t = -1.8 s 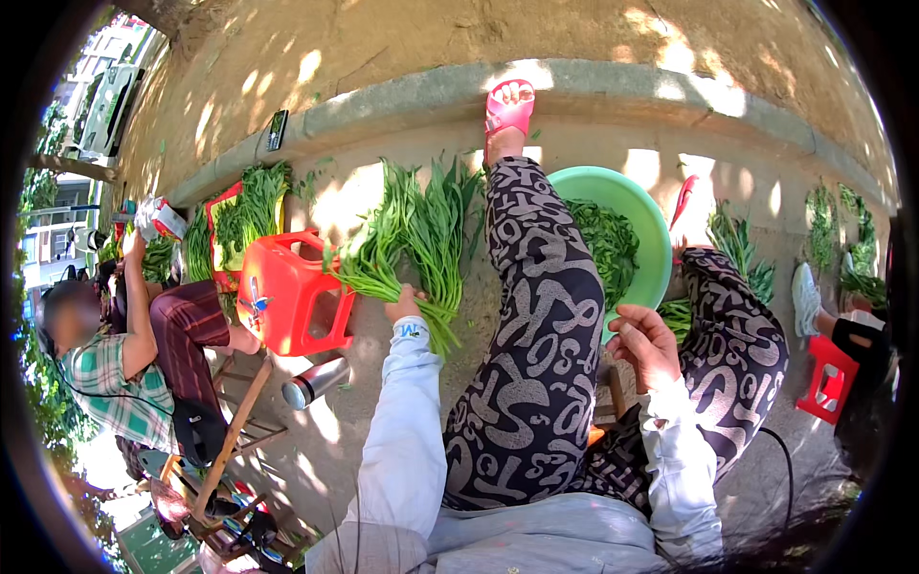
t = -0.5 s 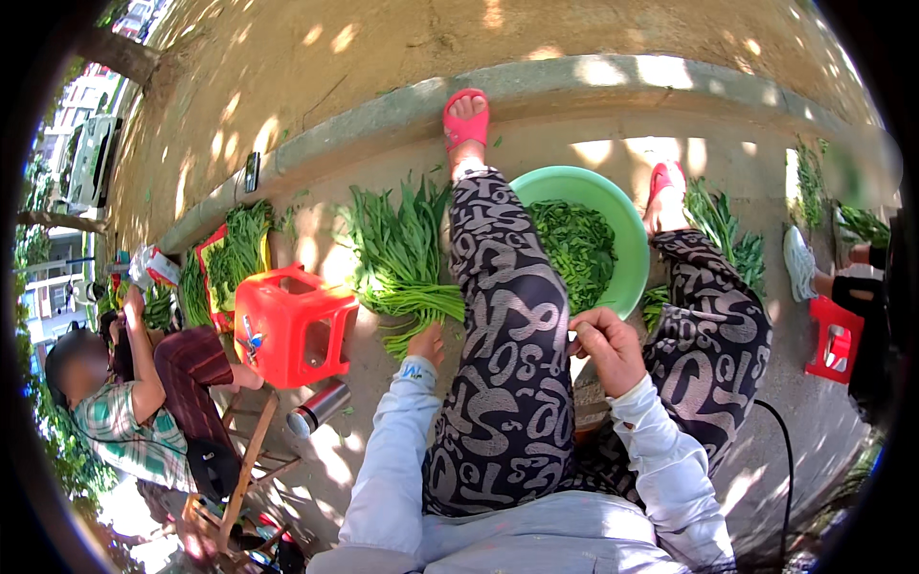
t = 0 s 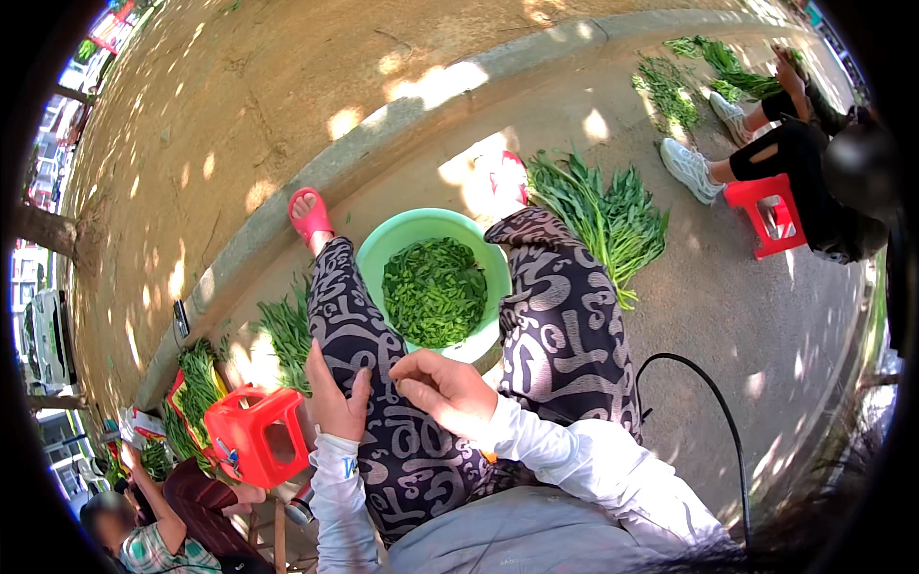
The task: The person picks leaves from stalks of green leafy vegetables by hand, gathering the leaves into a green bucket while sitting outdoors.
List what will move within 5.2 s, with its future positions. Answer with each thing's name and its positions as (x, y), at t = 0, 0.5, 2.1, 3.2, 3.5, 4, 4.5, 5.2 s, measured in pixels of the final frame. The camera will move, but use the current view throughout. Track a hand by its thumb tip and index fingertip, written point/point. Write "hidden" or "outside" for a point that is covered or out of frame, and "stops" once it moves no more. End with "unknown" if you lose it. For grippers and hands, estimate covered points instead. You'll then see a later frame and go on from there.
bunch of leafy green stalks: (592, 227) (592, 227) (578, 243) (592, 96) (370, 175) (368, 326) (353, 330) (367, 342)
left hand: (363, 372)/(314, 341) (359, 345)/(328, 315) (359, 346)/(334, 316) (361, 346)/(330, 322) (349, 362)/(336, 346) (403, 366)/(400, 331) (395, 368)/(388, 341) (406, 367)/(397, 346)
right hand: (408, 388)/(398, 375) (581, 309)/(584, 293) (592, 295)/(603, 283) (583, 125)/(582, 123) (395, 269)/(402, 225) (409, 392)/(411, 344) (418, 382)/(416, 351) (438, 338)/(447, 331)

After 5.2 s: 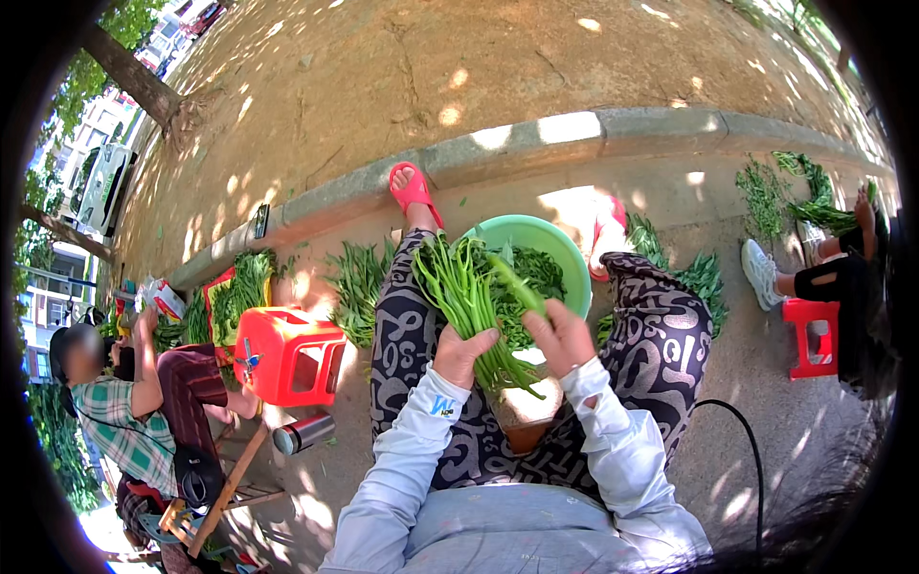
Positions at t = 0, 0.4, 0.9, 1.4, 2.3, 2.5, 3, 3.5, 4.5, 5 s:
bunch of leafy green stalks: (468, 298) (473, 297) (456, 295) (475, 298) (485, 296) (490, 294) (506, 294) (489, 296) (503, 291) (508, 297)
left hand: (493, 332)/(490, 313) (492, 325)/(489, 308) (482, 319)/(477, 303) (491, 325)/(491, 306) (493, 327)/(494, 305) (492, 326)/(491, 310) (482, 317)/(484, 302) (481, 319)/(481, 300) (484, 320)/(480, 304) (489, 323)/(491, 301)
right hand: (538, 313)/(544, 312) (516, 336)/(530, 323) (609, 278)/(607, 275) (501, 347)/(509, 338) (501, 341)/(503, 320) (521, 327)/(516, 313) (544, 307)/(548, 301) (528, 315)/(529, 300) (550, 304)/(545, 298) (523, 324)/(525, 318)

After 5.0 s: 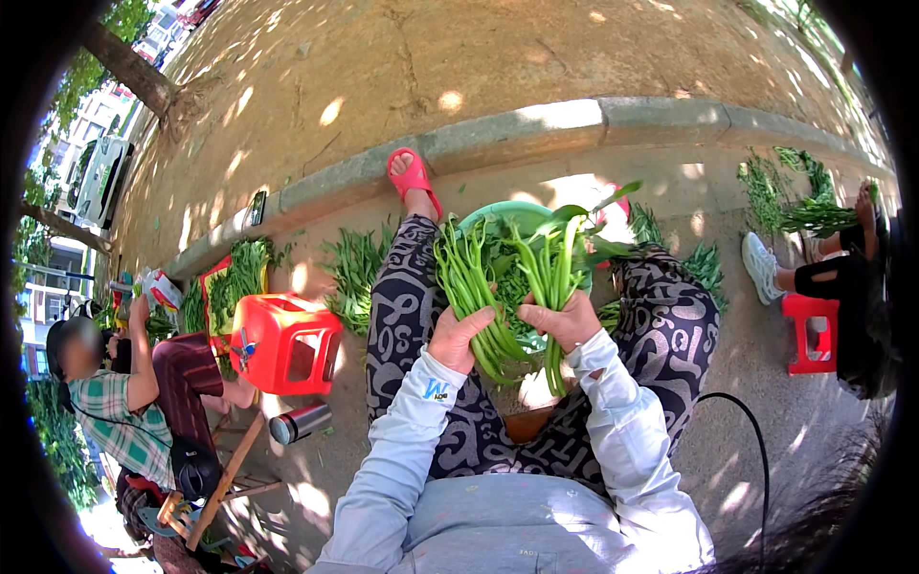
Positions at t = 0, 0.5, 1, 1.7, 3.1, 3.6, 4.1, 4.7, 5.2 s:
bunch of leafy green stalks: (508, 283) (550, 267) (501, 282) (509, 276) (577, 264) (501, 287) (559, 271) (489, 282) (492, 284)
left hand: (489, 309)/(491, 288) (483, 306)/(482, 285) (499, 317)/(499, 296) (498, 311)/(495, 293) (484, 304)/(482, 285) (491, 312)/(492, 291) (470, 300)/(476, 283) (507, 326)/(513, 295) (511, 329)/(512, 298)
right hand: (524, 311)/(526, 304) (581, 271)/(579, 269) (505, 327)/(506, 296) (507, 328)/(515, 285) (558, 294)/(564, 263) (495, 342)/(512, 286) (553, 291)/(558, 267) (495, 344)/(502, 291) (491, 351)/(504, 288)

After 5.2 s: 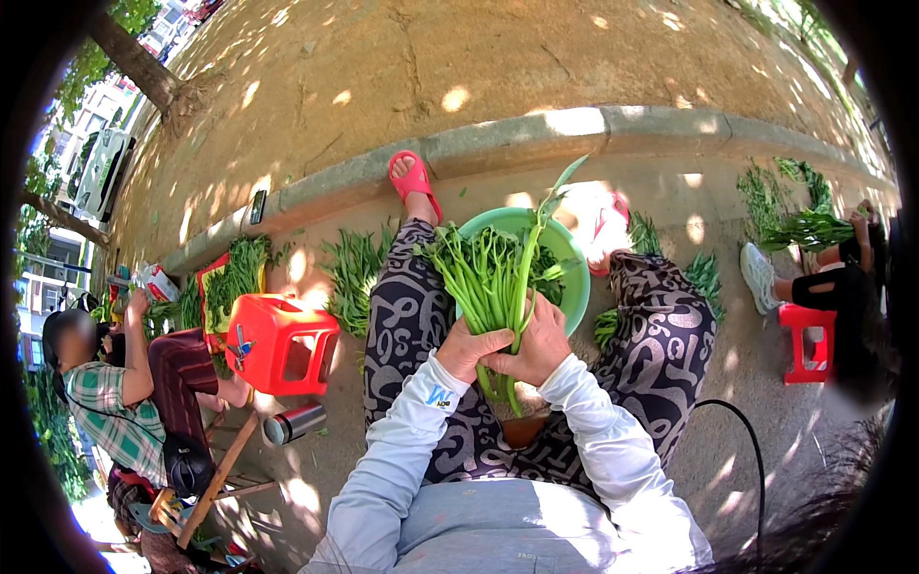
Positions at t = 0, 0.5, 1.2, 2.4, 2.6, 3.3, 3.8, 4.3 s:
bunch of leafy green stalks: (492, 288) (483, 292) (471, 290) (486, 284) (503, 282) (524, 272) (515, 278) (501, 285)
left hand: (510, 334)/(512, 302) (500, 325)/(505, 303) (492, 314)/(489, 294) (491, 315)/(487, 298) (495, 318)/(494, 295) (487, 315)/(481, 289) (490, 315)/(487, 292) (499, 320)/(497, 299)
right hand: (490, 355)/(505, 292) (521, 320)/(515, 301) (548, 302)/(545, 294) (555, 288)/(562, 272) (502, 323)/(517, 284) (552, 288)/(561, 274) (538, 300)/(545, 283) (500, 338)/(506, 288)

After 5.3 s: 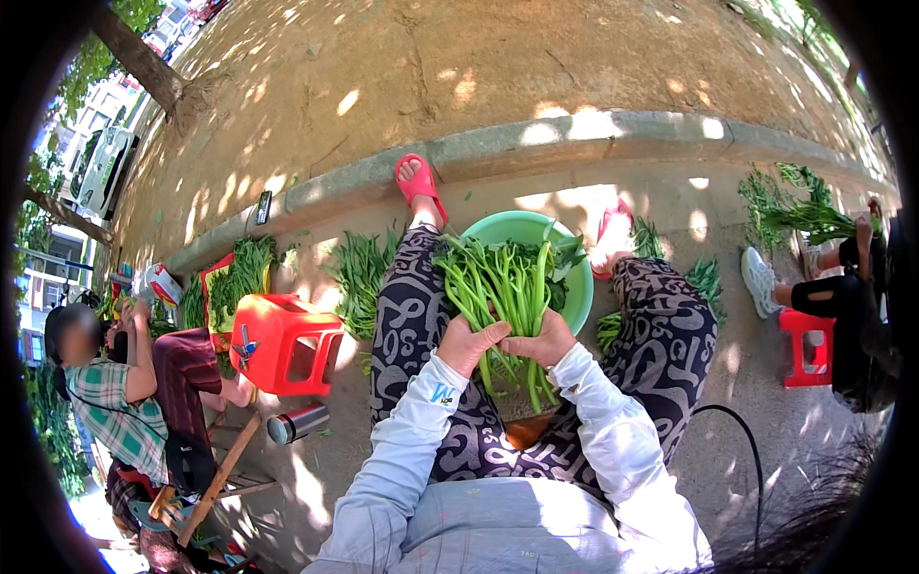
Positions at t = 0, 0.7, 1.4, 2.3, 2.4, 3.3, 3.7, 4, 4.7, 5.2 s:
bunch of leafy green stalks: (501, 291) (512, 289) (565, 267) (282, 204) (288, 209) (385, 304) (392, 304) (364, 247) stops
left hand: (504, 321)/(505, 301) (502, 316)/(516, 301) (575, 363)/(534, 276) (289, 225)/(287, 213) (301, 236)/(295, 222) (391, 363)/(385, 347) (410, 377)/(394, 353) (417, 378)/(392, 347) (431, 312)/(409, 282) (446, 313)/(432, 279)
right hand: (503, 340)/(502, 306) (499, 347)/(505, 308) (544, 318)/(550, 285) (537, 294)/(544, 265) (535, 296)/(543, 266) (535, 305)/(537, 278) (542, 307)/(544, 282) (544, 307)/(543, 282) (521, 317)/(520, 292) (488, 335)/(482, 306)

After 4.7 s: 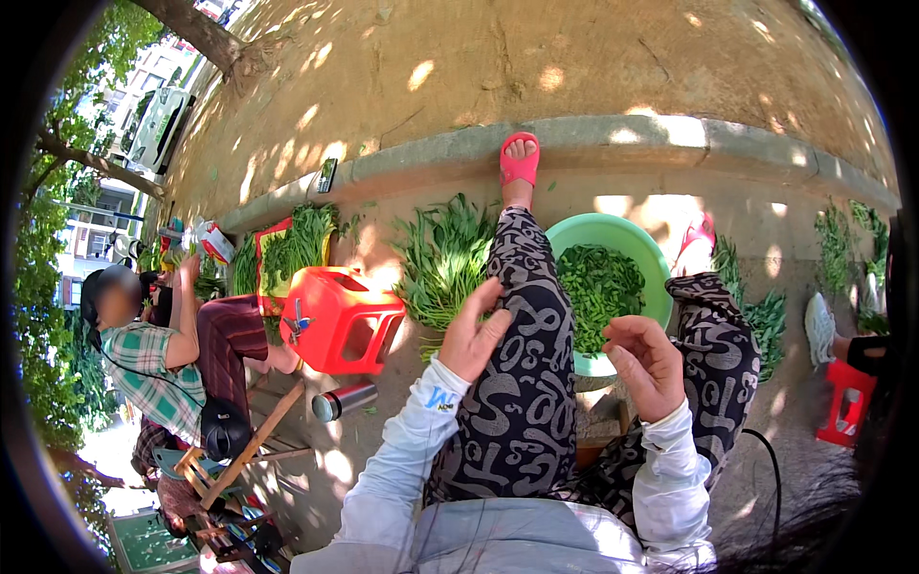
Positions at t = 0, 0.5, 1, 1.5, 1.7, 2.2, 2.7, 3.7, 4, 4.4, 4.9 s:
bunch of thick leafy green stalks: hidden (732, 325) (732, 325) (732, 325) (732, 325) (732, 325) (730, 319) (818, 319) (777, 234) (618, 345) (575, 353)
left hand: (512, 323)/(491, 285) (526, 323)/(517, 285) (520, 313)/(512, 281) (519, 311)/(515, 279) (519, 313)/(516, 281) (524, 315)/(522, 283) (522, 315)/(520, 284) (519, 308)/(514, 280) (500, 304)/(499, 287) (584, 381)/(600, 343) (575, 365)/(575, 336)
right hand: (613, 353)/(616, 324) (585, 380)/(585, 348) (738, 293)/(739, 281) (681, 365)/(684, 386) (693, 355)/(693, 374) (698, 340)/(697, 376) (692, 349)/(696, 375) (794, 303)/(790, 305) (715, 274)/(721, 248) (576, 367)/(610, 328) (578, 379)/(585, 349)

